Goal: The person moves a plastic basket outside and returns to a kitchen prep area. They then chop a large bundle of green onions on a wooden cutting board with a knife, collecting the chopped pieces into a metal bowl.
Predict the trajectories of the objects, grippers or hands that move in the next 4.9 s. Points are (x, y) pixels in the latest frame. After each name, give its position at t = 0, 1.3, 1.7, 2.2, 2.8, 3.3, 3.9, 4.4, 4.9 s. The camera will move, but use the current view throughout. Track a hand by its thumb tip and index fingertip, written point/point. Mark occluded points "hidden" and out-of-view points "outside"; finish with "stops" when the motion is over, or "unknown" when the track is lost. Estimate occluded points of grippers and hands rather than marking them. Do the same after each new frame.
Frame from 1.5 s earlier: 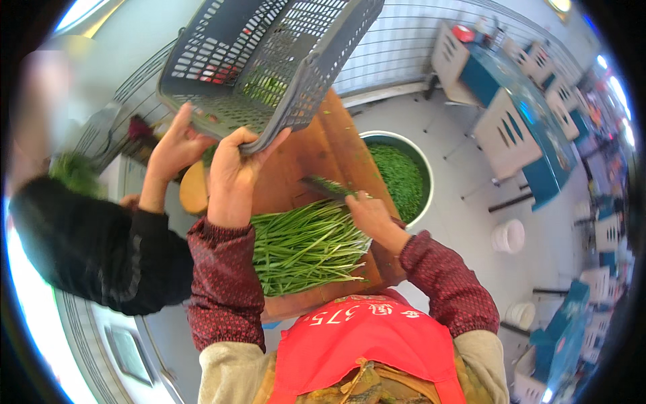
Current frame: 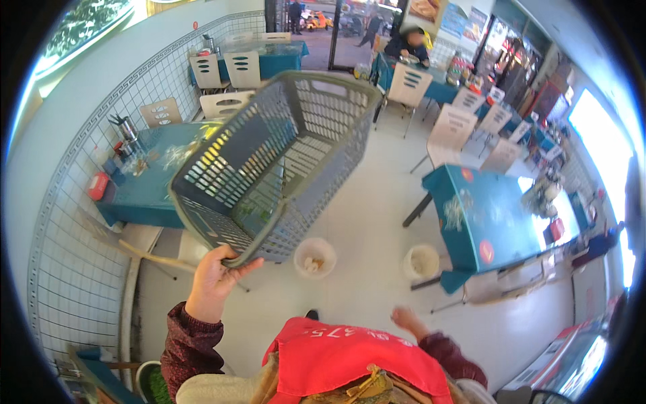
gray plastic basket: (275, 167) (364, 70) (354, 52) (335, 42) (331, 45) (311, 47) (322, 44) (338, 55) (378, 54)
left hand: (234, 255)/(244, 250) (366, 78)/(367, 81) (351, 55)/(353, 57) (333, 45)/(334, 46) (330, 49)/(331, 51) (312, 49)/(313, 51) (315, 46)/(314, 46) (321, 54)/(319, 54) (351, 56)/(352, 58)
right hand: (390, 316)/(393, 317) (436, 171)/(438, 174) (413, 153)/(415, 154) (382, 27)/(377, 26) (383, 16)/(380, 11) (342, 31)/(340, 31) (337, 50)/(339, 51) (348, 61)/(348, 63) (380, 58)/(380, 58)

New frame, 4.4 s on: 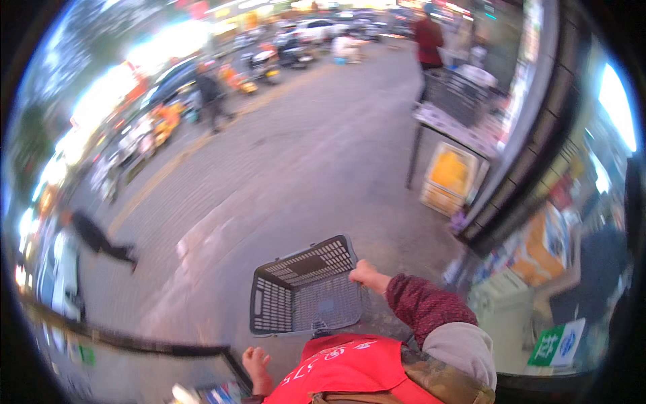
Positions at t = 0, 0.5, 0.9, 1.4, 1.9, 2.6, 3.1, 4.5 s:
gray plastic basket: (306, 290) (410, 154) (460, 60) (464, 75) (464, 94) (479, 112) (488, 109) (508, 130)
dark gray plastic basket: (456, 97) (456, 97) (456, 97) (456, 97) (456, 97) (470, 107) (479, 105) (504, 139)
left hand: (261, 346)/(253, 343) (323, 224)/(328, 227) (316, 220)/(317, 225) (319, 239)/(321, 243) (340, 223)/(341, 226) (350, 219)/(349, 222) (342, 279)/(343, 282) (398, 297)/(401, 296)
right hand: (353, 277)/(356, 277) (457, 194)/(458, 195) (504, 92)/(504, 94) (498, 86)/(499, 87) (496, 119)/(494, 124) (491, 143)/(489, 147) (481, 127)/(491, 126) (286, 263)/(284, 257)

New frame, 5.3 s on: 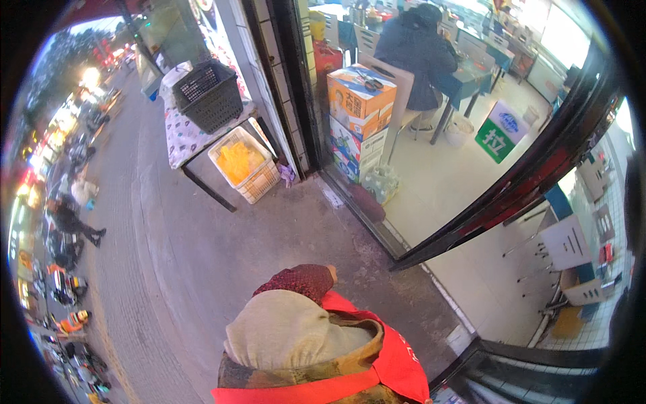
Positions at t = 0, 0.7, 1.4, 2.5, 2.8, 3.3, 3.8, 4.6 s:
gray plastic basket: (206, 91) (206, 91) (214, 80) (194, 196) (217, 213) (245, 163) (253, 156) (269, 140)
dark gray plastic basket: (214, 107) (214, 107) (225, 93) (195, 196) (217, 214) (246, 167) (258, 163) (268, 144)
left hand: (330, 284)/(330, 282) (249, 192)/(256, 195) (225, 97)/(212, 94) (205, 260)/(200, 261) (212, 261)/(212, 264) (236, 195)/(238, 197) (250, 161)/(248, 165) (281, 241)/(280, 245)
right hand: (394, 345)/(393, 351) (390, 283)/(392, 288) (361, 203)/(365, 206) (355, 182)/(357, 181) (349, 175)/(354, 178) (383, 189)/(389, 193) (384, 233)/(386, 240) (383, 292)/(380, 298)

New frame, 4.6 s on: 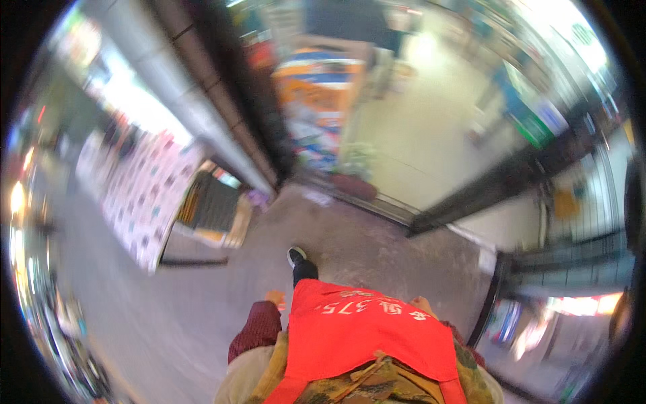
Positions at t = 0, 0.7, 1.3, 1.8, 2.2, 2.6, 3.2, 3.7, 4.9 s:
left hand: (285, 296)/(285, 299) (372, 227)/(368, 231) (431, 210)/(425, 213) (450, 226)/(445, 233) (451, 188)/(445, 195) (449, 97)/(445, 97) (431, 69)/(428, 73) (418, 45)/(416, 48) (414, 24)/(413, 26)
right hand: (411, 301)/(410, 306) (445, 287)/(441, 289) (496, 270)/(494, 274) (521, 171)/(520, 172) (502, 149)/(502, 152) (506, 126)/(507, 129) (479, 78)/(477, 81) (482, 79)/(482, 81) (465, 35)/(466, 37)

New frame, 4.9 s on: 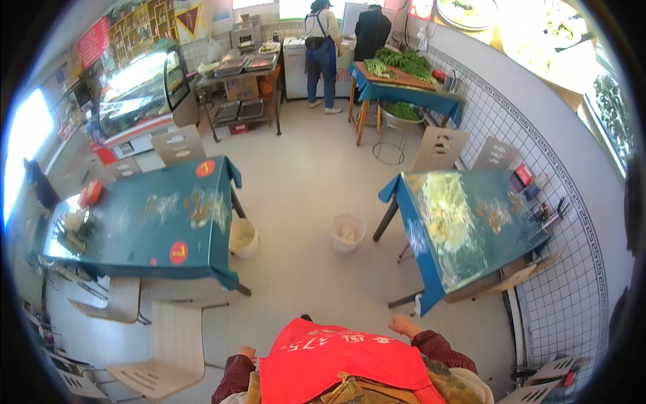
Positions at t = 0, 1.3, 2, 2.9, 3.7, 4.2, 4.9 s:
left hand: (257, 351)/(257, 351) (277, 236)/(275, 239) (280, 242)/(279, 241) (339, 155)/(336, 158) (389, 121)/(396, 123) (391, 126)/(398, 130) (405, 122)/(406, 122)
right hand: (390, 323)/(393, 323) (415, 254)/(426, 249) (418, 265)/(428, 262) (400, 148)/(400, 147) (401, 180)/(401, 184) (388, 177)/(387, 180) (393, 163)/(391, 165)

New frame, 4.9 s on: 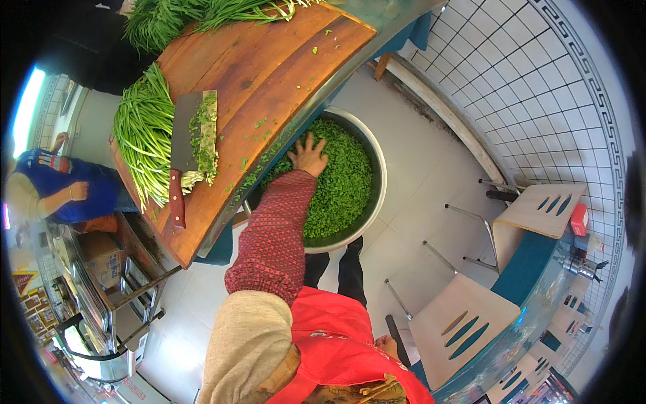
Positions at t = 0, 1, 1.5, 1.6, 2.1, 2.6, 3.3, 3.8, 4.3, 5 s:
left hand: (325, 159)/(323, 142) (327, 226)/(325, 207) (309, 160)/(304, 161) (306, 151)/(300, 149) (321, 192)/(318, 191) (309, 199)/(310, 197) (337, 176)/(335, 178) (305, 157)/(304, 157) (194, 216)/(191, 215) (213, 211)/(209, 208)
right hand: (378, 339)/(377, 342) (385, 334)/(384, 338) (383, 334)/(382, 337) (382, 334)/(381, 337) (379, 332)/(377, 336) (386, 321)/(385, 324) (387, 254)/(389, 257) (363, 232)/(365, 237) (227, 192)/(236, 187) (224, 167)/(237, 164)

